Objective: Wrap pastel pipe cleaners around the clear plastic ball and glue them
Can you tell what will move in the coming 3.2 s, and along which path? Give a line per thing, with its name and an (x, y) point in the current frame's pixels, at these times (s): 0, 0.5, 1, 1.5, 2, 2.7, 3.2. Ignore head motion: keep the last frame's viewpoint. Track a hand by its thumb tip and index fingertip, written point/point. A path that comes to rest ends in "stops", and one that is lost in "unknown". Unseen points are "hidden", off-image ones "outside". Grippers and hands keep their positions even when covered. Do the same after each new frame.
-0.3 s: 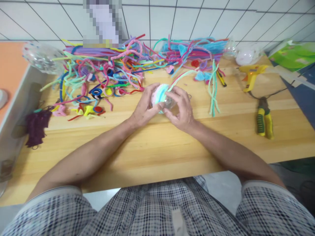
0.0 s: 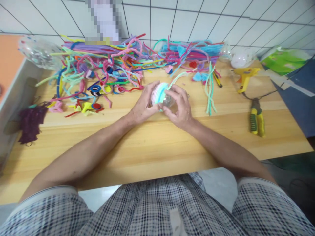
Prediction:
right hand: (162, 107)/(162, 90) (201, 72)/(201, 78) (231, 99)/(232, 104) (238, 87)/(247, 85) (237, 81)/(238, 83) (175, 127)/(168, 115) (163, 114)/(155, 99)

